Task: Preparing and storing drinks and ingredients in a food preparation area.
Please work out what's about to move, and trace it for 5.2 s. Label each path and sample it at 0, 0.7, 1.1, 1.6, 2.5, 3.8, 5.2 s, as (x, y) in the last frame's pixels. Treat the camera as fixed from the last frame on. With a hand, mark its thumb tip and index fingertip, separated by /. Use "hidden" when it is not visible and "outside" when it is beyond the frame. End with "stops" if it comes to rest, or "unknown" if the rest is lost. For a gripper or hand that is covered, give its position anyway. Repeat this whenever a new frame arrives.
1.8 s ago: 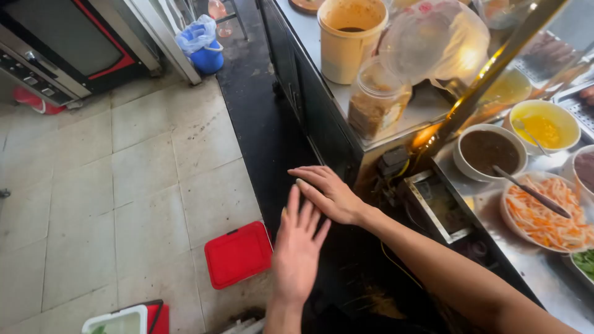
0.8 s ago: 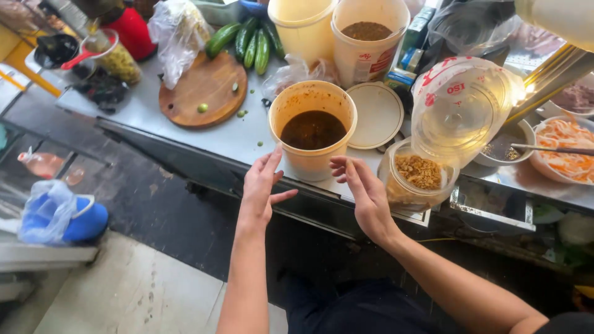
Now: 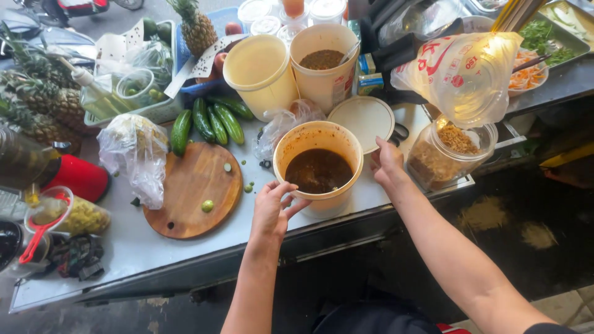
cream bucket of dark brown liquid: (318, 169) (315, 179) (314, 174) (311, 171) (343, 170) (328, 164) (328, 164)
round cream bucket lid: (363, 123) (309, 157) (308, 157) (310, 158) (350, 157) (367, 162) (367, 162)
cream bucket with cut fruit: (261, 74) (261, 74) (261, 74) (261, 74) (261, 74) (230, 72) (140, 223)
cream bucket of passion fruit pulp: (325, 65) (325, 65) (325, 65) (325, 65) (325, 65) (333, 69) (292, 74)
left hand: (292, 186)/(287, 180) (270, 162)/(263, 152) (270, 165)/(262, 153) (274, 158)/(267, 147) (302, 108)/(305, 118) (188, 83)/(193, 86) (70, 236)/(77, 227)
right hand: (377, 136)/(376, 140) (337, 186)/(321, 169) (319, 131)/(322, 118) (322, 129)/(327, 114) (344, 121)/(352, 115) (349, 73)/(348, 80) unknown

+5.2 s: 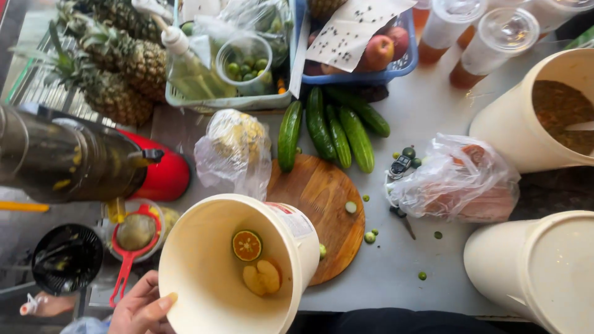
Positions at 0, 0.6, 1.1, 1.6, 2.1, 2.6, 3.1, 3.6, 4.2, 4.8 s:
cream bucket with cut fruit: (239, 266) (246, 258) (188, 271) (201, 305) (179, 314) (180, 304) stops
peeled pineapple: (236, 139) (236, 139) (236, 139) (236, 139) (248, 147) (255, 129) (236, 137) (137, 182) (157, 302) (205, 279)
thin clear plastic bag: (234, 158) (234, 158) (234, 158) (234, 158) (259, 167) (271, 156) (254, 167) (266, 163) (271, 191) (264, 201)
clear plastic cup of tea: hidden (445, 68) (415, 104) stops
clear plastic cup lid: hidden (459, 42) (422, 91) (426, 95) stops
left hand: (169, 297)/(175, 279) (189, 312)/(190, 295) outside/(123, 324) outside outside (251, 155)/(246, 133) (249, 171)/(218, 118) (126, 253)/(31, 190) outside/(104, 298) (196, 323)/(200, 269)

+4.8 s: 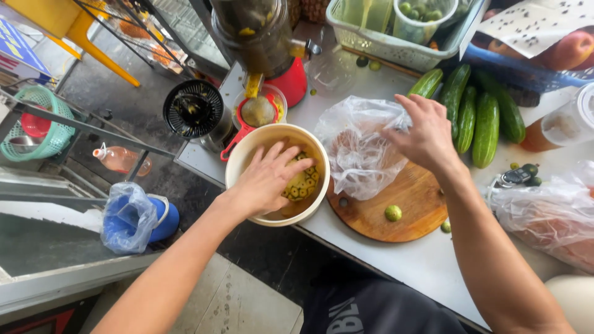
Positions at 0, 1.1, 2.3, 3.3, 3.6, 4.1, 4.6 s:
peeled pineapple: (295, 176) (284, 168) stops
thin clear plastic bag: (362, 144) (469, 151) outside outside stops
left hand: (282, 202)/(310, 160) (414, 146)/(429, 153) (417, 108)/(427, 110) (395, 154)/(397, 151) (374, 165)/(371, 163) (371, 167)/(369, 166) (417, 151)/(414, 148)
right hand: (386, 127)/(397, 97) (531, 140)/(500, 127) outside outside outside outside outside

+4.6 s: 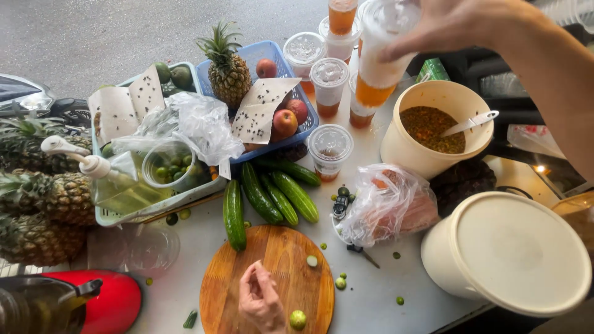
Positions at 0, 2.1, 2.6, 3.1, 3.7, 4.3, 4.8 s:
lidded plastic cup of tea: (383, 54) hidden hidden (235, 295) (237, 293) (155, 277) (158, 247)
lidded plastic cup of tea: (363, 109) (363, 109) (362, 103) (359, 115) (371, 97) (230, 213) (215, 216)
right hand: (385, 60)/(382, 27) (284, 156)/(282, 136) (353, 108)/(354, 74) (359, 127)/(350, 83) (376, 115)/(355, 57) (228, 247)/(197, 193) (218, 249)/(183, 206)

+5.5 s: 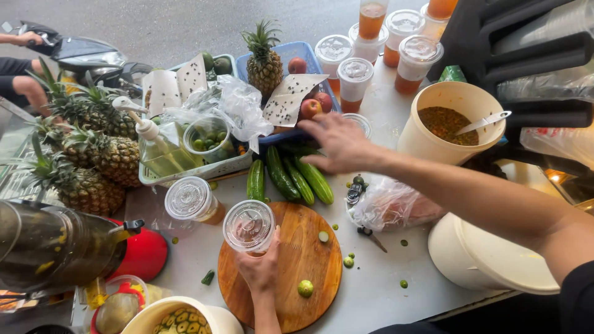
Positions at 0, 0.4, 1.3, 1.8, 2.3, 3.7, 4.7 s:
metal ladle: (483, 122) (483, 122) (483, 122) (483, 122) (459, 99) hidden (487, 108)
clear plastic cup of tea: (354, 130) (349, 147) (327, 242) (310, 220) (349, 176) (372, 159) (376, 149)
clear plastic cup lid: (355, 124) (348, 136) (331, 230) (378, 260) stops
left hand: (277, 232)/(257, 220) (275, 241)/(246, 229) (356, 258)/(328, 225) (342, 231)/(305, 203) (380, 185)/(344, 158) (401, 171)/(363, 142) (411, 162)/(375, 129)
right hand: (304, 168)/(300, 123) (340, 161)/(336, 118) (323, 256)/(322, 203) (426, 150)/(424, 151) (446, 103)/(453, 102) unknown

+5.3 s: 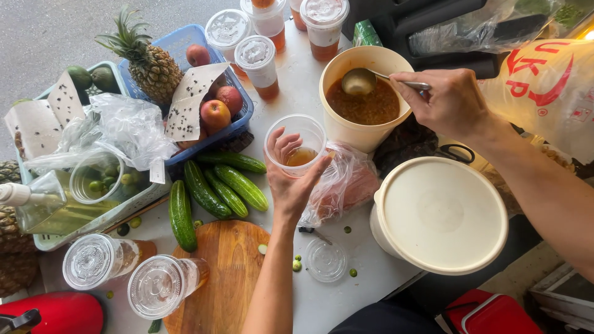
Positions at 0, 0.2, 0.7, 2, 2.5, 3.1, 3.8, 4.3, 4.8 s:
metal ladle: (388, 79) (383, 84) (410, 65) (383, 83) (410, 65) (399, 73) (417, 59) (415, 53) (409, 11)
clear plastic cup of tea: (296, 146) (300, 142) (317, 123) (318, 129) (318, 127) (316, 129) (322, 125) (319, 124) (323, 109)
left hand: (332, 162)/(284, 129) (335, 158)/(288, 125) (344, 139)/(302, 104) (343, 146)/(304, 109) (344, 144)/(305, 107) (343, 146)/(303, 109) (345, 142)/(308, 104) (341, 140)/(306, 102) (344, 123)/(307, 79)
right hand: (394, 89)/(392, 78) (389, 76)/(387, 75) (440, 36)/(429, 46) (390, 78)/(388, 73) (433, 38)/(428, 52) (408, 57)/(406, 64) (457, 24)/(442, 39) outside/(457, 15) outside

